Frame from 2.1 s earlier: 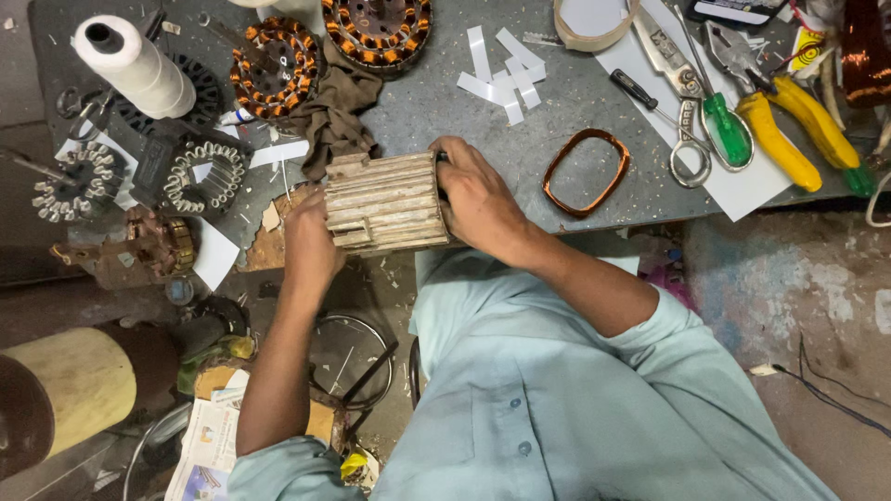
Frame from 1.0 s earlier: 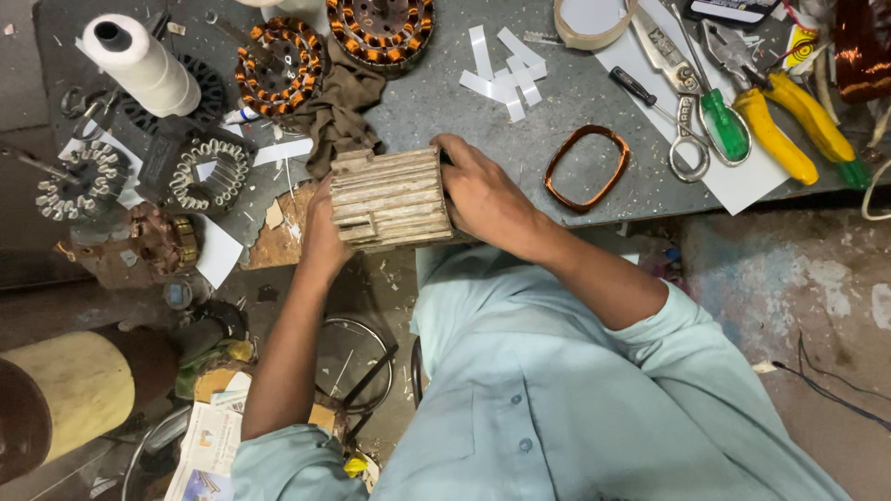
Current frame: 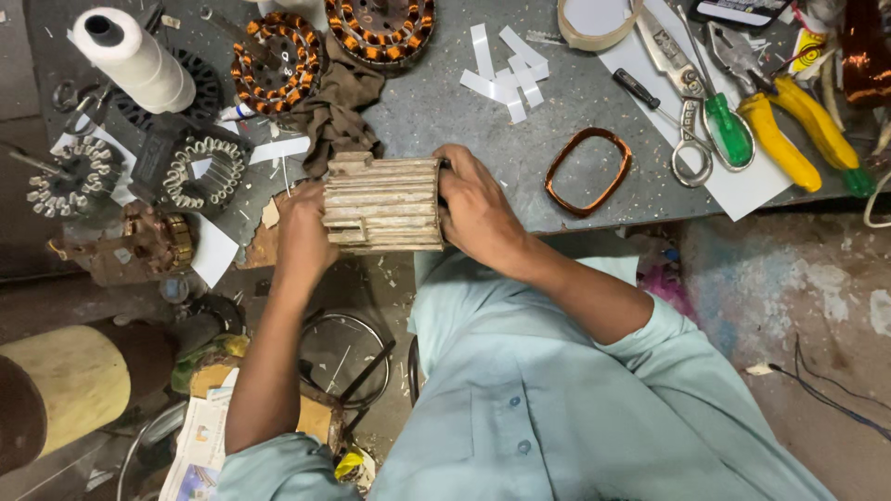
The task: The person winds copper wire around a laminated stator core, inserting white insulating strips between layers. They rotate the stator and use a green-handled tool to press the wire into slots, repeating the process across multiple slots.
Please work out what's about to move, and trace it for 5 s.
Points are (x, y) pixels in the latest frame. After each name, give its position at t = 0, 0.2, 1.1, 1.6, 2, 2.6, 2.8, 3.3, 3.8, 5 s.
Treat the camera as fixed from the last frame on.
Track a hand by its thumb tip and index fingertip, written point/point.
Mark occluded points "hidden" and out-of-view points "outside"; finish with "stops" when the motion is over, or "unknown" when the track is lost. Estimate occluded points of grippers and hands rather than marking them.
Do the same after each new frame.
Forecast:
ribbed metal motor stator housing: (384, 203) (384, 203) (384, 203) (386, 201) (385, 209) (368, 208) (365, 208) (338, 217) (333, 223) (313, 238)
small black-handled screwdriver: (649, 99) (649, 99) (649, 99) (649, 99) (649, 99) (639, 88) (698, 139) (473, 233) hidden hidden
left hand: (347, 223)/(351, 192) (347, 226)/(351, 185) (362, 204)/(363, 178) (354, 223)/(348, 194) (338, 221)/(355, 187) (324, 233)/(336, 201) (312, 232)/(301, 179) (313, 213)/(280, 183) (316, 216)/(285, 186) (278, 216)/(258, 184)
right hand: (435, 206)/(430, 180) (441, 211)/(432, 184) (441, 213)/(434, 184) (439, 201)/(431, 175) (436, 222)/(437, 197) (637, 103)/(650, 91) (696, 139)/(680, 98) (474, 240)/(473, 225) (451, 220)/(443, 217) (451, 230)/(454, 223)

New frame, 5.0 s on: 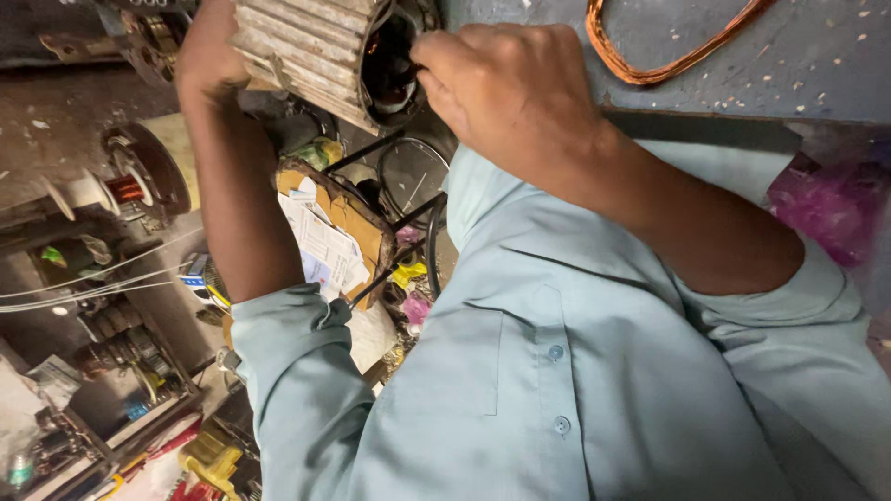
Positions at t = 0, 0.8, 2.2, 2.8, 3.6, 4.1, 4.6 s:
ribbed metal motor stator housing: (331, 53) (331, 55) (342, 58) (340, 57) (330, 60) (330, 60) (354, 61)
left hand: (283, 19)/outside (291, 32)/outside (315, 35)/(284, 1) (283, 21)/outside (307, 39)/(270, 6) (308, 47)/(287, 14) (320, 48)/outside
right hand: (430, 78)/(438, 67) (422, 59)/(437, 71) (443, 96)/(428, 74) (459, 91)/(460, 73) (428, 63)/(429, 54) (412, 72)/(419, 62) (474, 102)/(463, 76)

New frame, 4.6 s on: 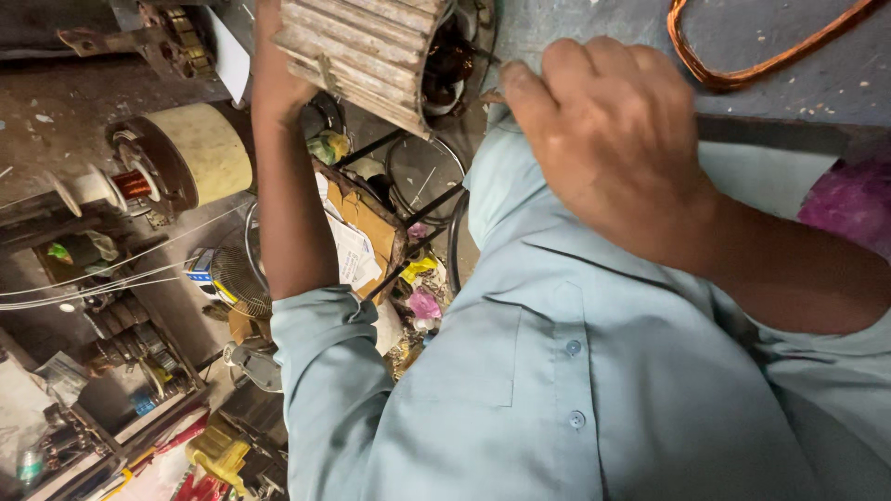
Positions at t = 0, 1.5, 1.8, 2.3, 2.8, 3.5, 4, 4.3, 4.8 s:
ribbed metal motor stator housing: (379, 56) (373, 48) (371, 50) (382, 45) (367, 43) (369, 46) (384, 33) (401, 23) (396, 22)
small black-handled screwdriver: (490, 58) (459, 74) (469, 73) (484, 70) hidden hidden hidden outside outside
left hand: (344, 42)/outside (339, 24)/outside (348, 31)/outside (355, 32)/(335, 4) (348, 46)/outside (315, 21)/outside (323, 31)/outside (353, 20)/outside (361, 18)/outside
right hand: (534, 105)/(523, 78) (480, 100)/(502, 99) (488, 76)/(504, 93) (528, 110)/(529, 110) (454, 66)/(480, 68) (503, 97)/(501, 91) (554, 94)/(562, 92) outside (467, 65)/(486, 34)

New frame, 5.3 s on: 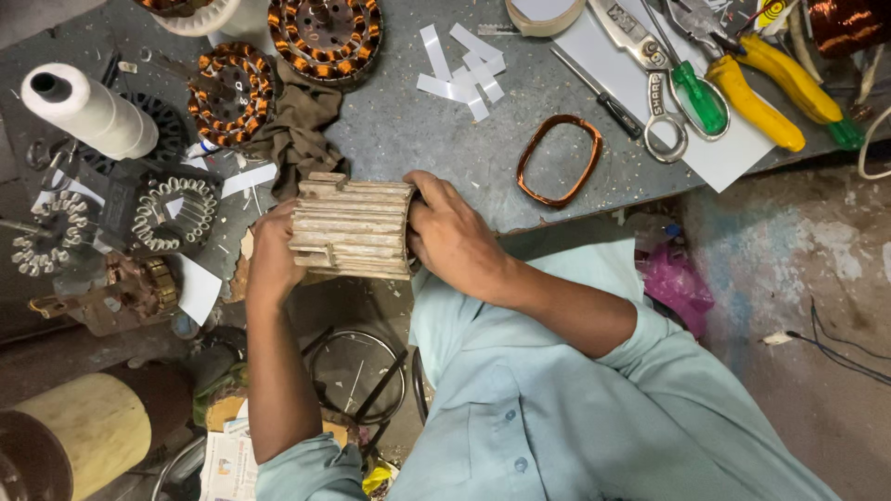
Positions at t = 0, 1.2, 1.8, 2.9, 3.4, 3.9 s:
left hand: (318, 237)/(326, 215) (330, 233)/(335, 211) (323, 240)/(325, 220) (332, 220)/(334, 194) (328, 245)/(326, 216) (305, 231)/(324, 214)

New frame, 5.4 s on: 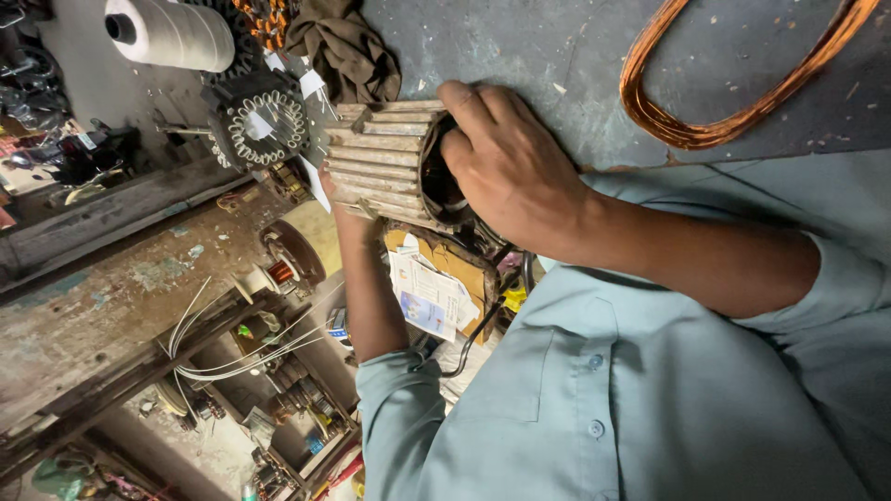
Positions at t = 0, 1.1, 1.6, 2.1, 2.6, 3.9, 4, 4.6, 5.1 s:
ribbed metal motor stator housing: (397, 163) (395, 156) (416, 133) (419, 130) (428, 128) (394, 151) (396, 145) (435, 99) (448, 99)
green-handled screwdriver: hidden hidden hidden hidden hidden hidden hidden outside (743, 216)
left hand: (367, 155)/(355, 136) (378, 140)/(384, 111) (380, 89)/(395, 66) (371, 67)/(401, 54) (385, 68)/(397, 46) (387, 144)/(386, 91) (390, 130)/(390, 79) (396, 60)/(410, 43) (420, 121)/(409, 42)
right hand: (463, 161)/(466, 148) (468, 154)/(461, 140) (477, 150)/(464, 127) (484, 146)/(463, 113) (490, 132)/(486, 117) (477, 144)/(467, 125) (476, 145)/(472, 127) outside (746, 210)/(739, 146)

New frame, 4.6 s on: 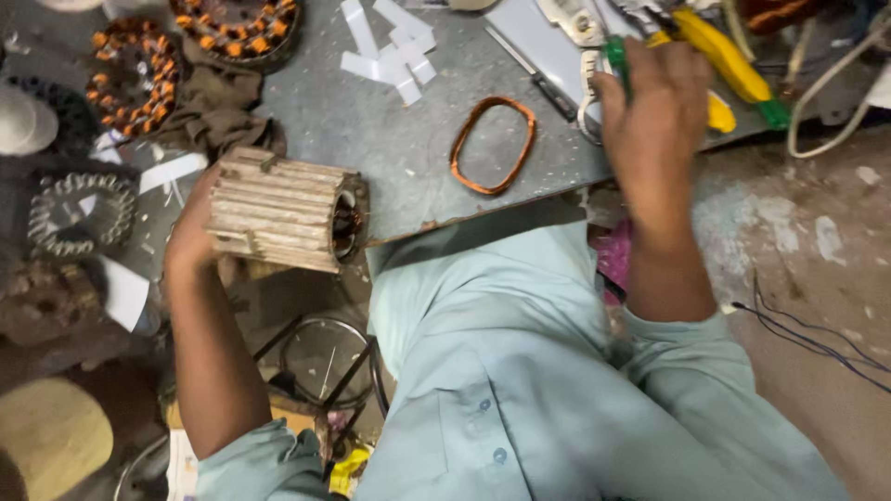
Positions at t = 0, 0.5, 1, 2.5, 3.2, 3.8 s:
ribbed metal motor stator housing: (285, 212) (302, 206) (304, 217) (264, 232) (265, 232) (287, 213)
green-handled screwdriver: (614, 53) (522, 198) (408, 222) (383, 212) (371, 212) (633, 62)
left hand: (251, 176)/(264, 166) (275, 222)/(270, 161) (262, 218)/(244, 176) (205, 207)/(210, 192) (226, 210)/(228, 190) (258, 203)/(263, 176)
right hand: (613, 89)/(633, 55) (528, 205)/(516, 167) (426, 243)/(413, 220) (409, 234)/(364, 206) (390, 235)/(359, 212) (643, 103)/(635, 65)

